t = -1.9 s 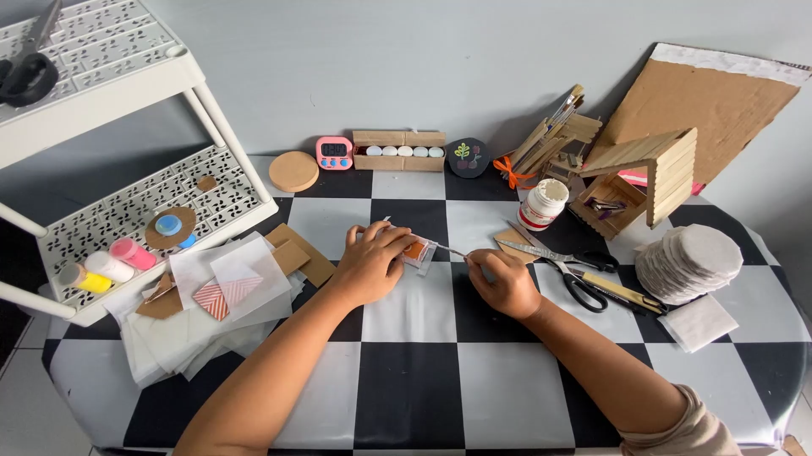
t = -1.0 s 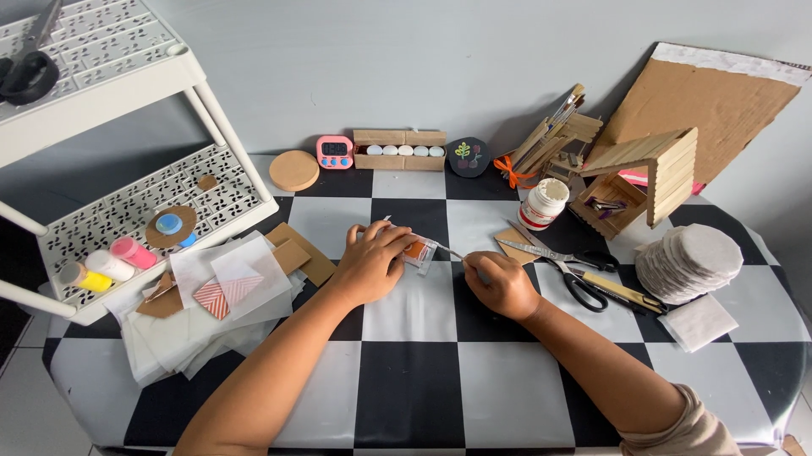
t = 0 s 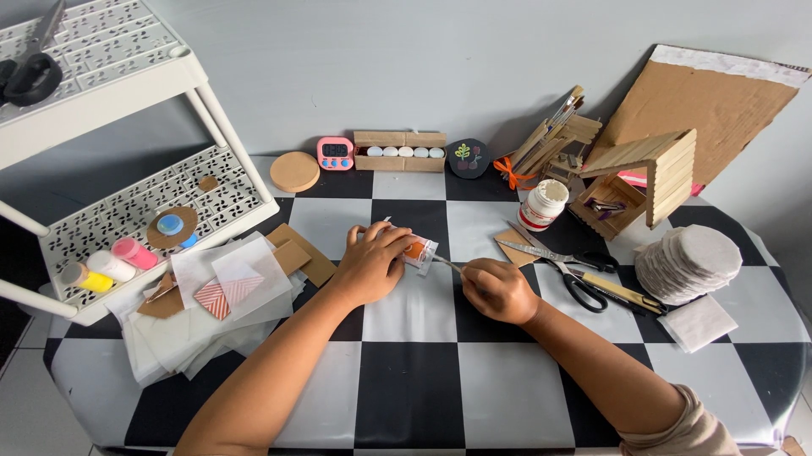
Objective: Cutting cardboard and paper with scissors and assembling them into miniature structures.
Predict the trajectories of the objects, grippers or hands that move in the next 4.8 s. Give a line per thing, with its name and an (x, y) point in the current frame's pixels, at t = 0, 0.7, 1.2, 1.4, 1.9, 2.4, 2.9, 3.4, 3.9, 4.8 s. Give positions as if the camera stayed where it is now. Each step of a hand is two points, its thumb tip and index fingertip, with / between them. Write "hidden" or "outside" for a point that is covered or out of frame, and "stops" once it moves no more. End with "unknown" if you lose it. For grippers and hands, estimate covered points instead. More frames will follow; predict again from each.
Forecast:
thin wooden glue stick: (450, 263) (450, 261) (448, 263) (443, 271) (452, 264) (576, 181) (540, 190) (559, 195) stops
right hand: (460, 280)/(461, 275) (462, 274)/(461, 271) (460, 278)/(460, 275) (459, 283)/(458, 280) (465, 279)/(465, 274) (609, 181)/(592, 174) (533, 206)/(525, 199) (447, 277)/(438, 275) (446, 276)/(432, 267) (450, 269)/(425, 261)

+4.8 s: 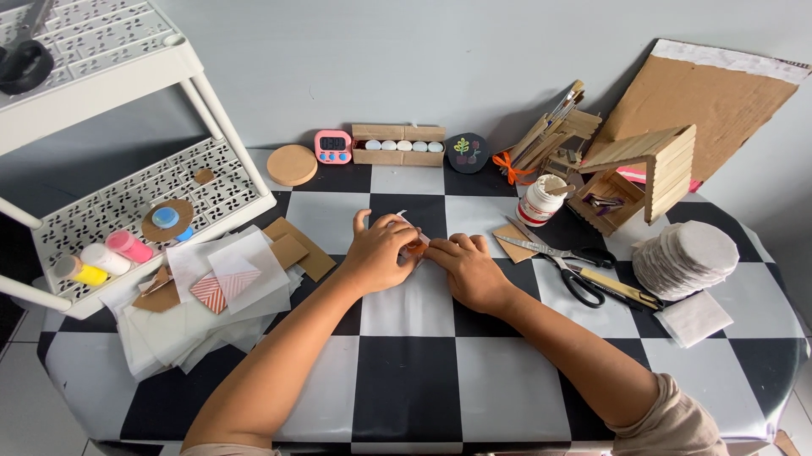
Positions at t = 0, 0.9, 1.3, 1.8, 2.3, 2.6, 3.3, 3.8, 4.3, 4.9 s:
orange card wrapped in white paper: (412, 241) (413, 241) (416, 243) (423, 254) (429, 261) (450, 209) (449, 220) (449, 219) (449, 229) (467, 256)
left hand: (414, 257)/(415, 246) (416, 261)/(415, 245) (417, 261)/(417, 245) (408, 263)/(422, 247) (416, 263)/(436, 250) (406, 235)/(417, 220) (436, 243)/(431, 242) (434, 242)/(430, 241) (441, 258)/(426, 251) (444, 264)/(446, 260)
right hand: (449, 263)/(424, 255) (451, 266)/(427, 261) (452, 264)/(428, 257) (455, 256)/(447, 245) (444, 254)/(446, 253) (470, 236)/(491, 210) (445, 249)/(476, 218) (445, 252)/(476, 220) (438, 259)/(467, 222) (451, 263)/(475, 207)

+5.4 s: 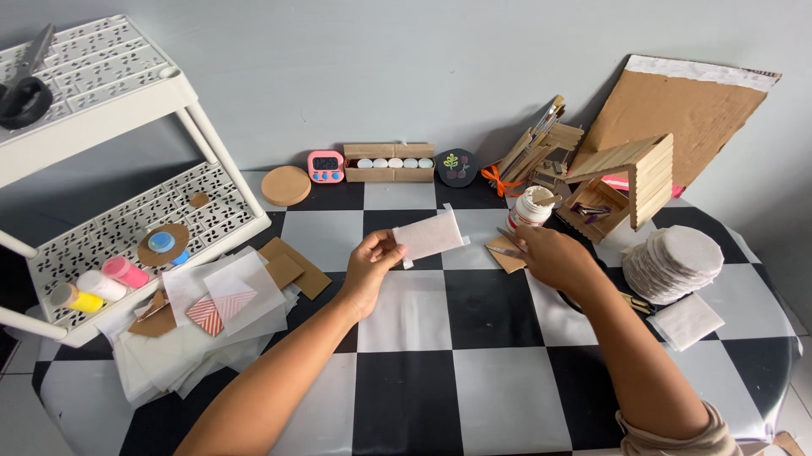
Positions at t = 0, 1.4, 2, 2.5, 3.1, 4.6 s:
orange card wrapped in white paper: (429, 236) (406, 233) (396, 225) (391, 237) (396, 243) (404, 251)
black-handled scissors with long silver blades: (521, 255) (550, 271) (496, 259) (478, 274) (479, 281) (474, 285)
left hand: (407, 246)/(399, 234) (384, 237)/(385, 234) (370, 232)/(370, 224) (366, 232)/(367, 221) (374, 234)/(375, 224) (383, 240)/(384, 231)
right hand: (524, 254)/(519, 244) (557, 285)/(539, 247) (494, 280)/(493, 247) (495, 292)/(487, 262) (496, 296)/(485, 269) (494, 303)/(479, 281)

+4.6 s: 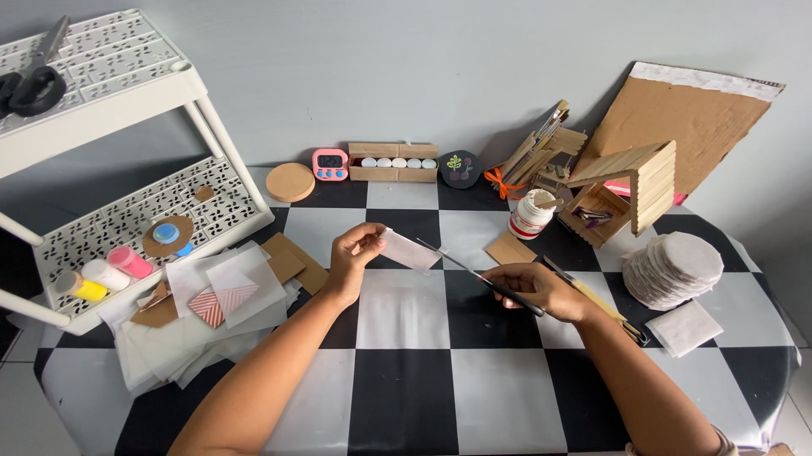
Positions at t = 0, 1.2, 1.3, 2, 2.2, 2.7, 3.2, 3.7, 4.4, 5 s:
orange card wrapped in white paper: (409, 251) (400, 213) (407, 229) (427, 238) (427, 236) (411, 221) (417, 227) stops
black-handled scissors with long silver blades: (482, 279) (492, 254) (485, 260) (477, 259) stops
left hand: (388, 239)/(389, 231) (381, 233)/(371, 224) (385, 232)/(376, 230) (397, 254)/(403, 263) (399, 244)/(400, 253) (390, 234)/(379, 225) stops
right hand: (496, 304)/(481, 282) (505, 284)/(492, 265) (501, 287)/(484, 270) (489, 284)/(476, 267) (488, 285)/(478, 266) (484, 290)/(475, 268) (492, 286)/(475, 268) stops

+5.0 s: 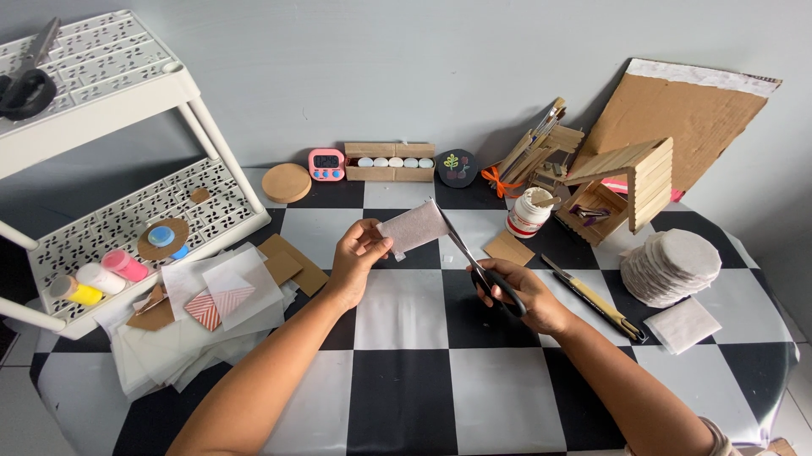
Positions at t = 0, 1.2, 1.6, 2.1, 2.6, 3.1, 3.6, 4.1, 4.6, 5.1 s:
orange card wrapped in white paper: (412, 228) (394, 223) (397, 229) (398, 227) (385, 221) (407, 219) (431, 238) (446, 264) (448, 252) (499, 256)
black-handled scissors with long silver blades: (473, 261) (453, 275) (455, 274) (455, 274) (464, 267) (502, 248) (500, 249) (527, 267) stops
left hand: (390, 240)/(381, 227) (413, 254)/(402, 236) (420, 258)/(409, 242) (419, 259)/(407, 240) (405, 245)/(393, 226) (398, 245)/(395, 228) (409, 250)/(404, 237) (421, 262)/(414, 251) (410, 252)/(416, 239) (445, 278)/(461, 253)
right hand: (489, 290)/(470, 272) (465, 310)/(454, 287) (468, 308)/(455, 289) (468, 309)/(456, 289) (471, 298)/(469, 276) (514, 279)/(524, 252) (496, 263)/(492, 247) (476, 269)/(477, 263) (484, 266)/(477, 250) (534, 268)/(531, 246)

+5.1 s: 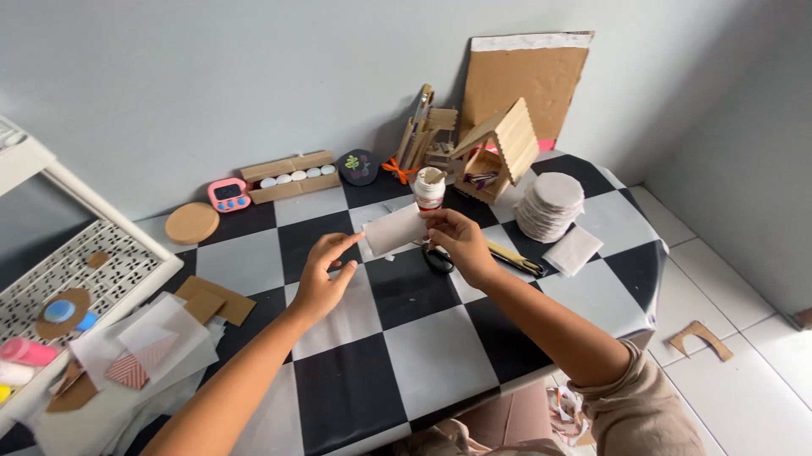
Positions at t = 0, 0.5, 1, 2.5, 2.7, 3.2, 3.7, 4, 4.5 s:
orange card wrapped in white paper: (395, 229) (567, 250) (571, 251) (584, 253) (584, 253) (584, 253) (584, 253) (584, 253) hidden
left hand: (354, 262)/(363, 235) (519, 285)/(532, 260) (540, 274)/(547, 260) (419, 325)/(394, 283) (466, 354)/(445, 298) (602, 389)/(595, 323) (623, 362)/(622, 301) (477, 364)/(476, 306) (235, 378)/(223, 323)
right hand: (429, 232)/(422, 213) (604, 250)/(599, 234) (597, 250)/(590, 238) (397, 318)/(381, 319) (454, 333)/(432, 332) (592, 353)/(583, 363) (622, 334)/(600, 317) (496, 341)/(467, 320) (275, 338)/(254, 321)

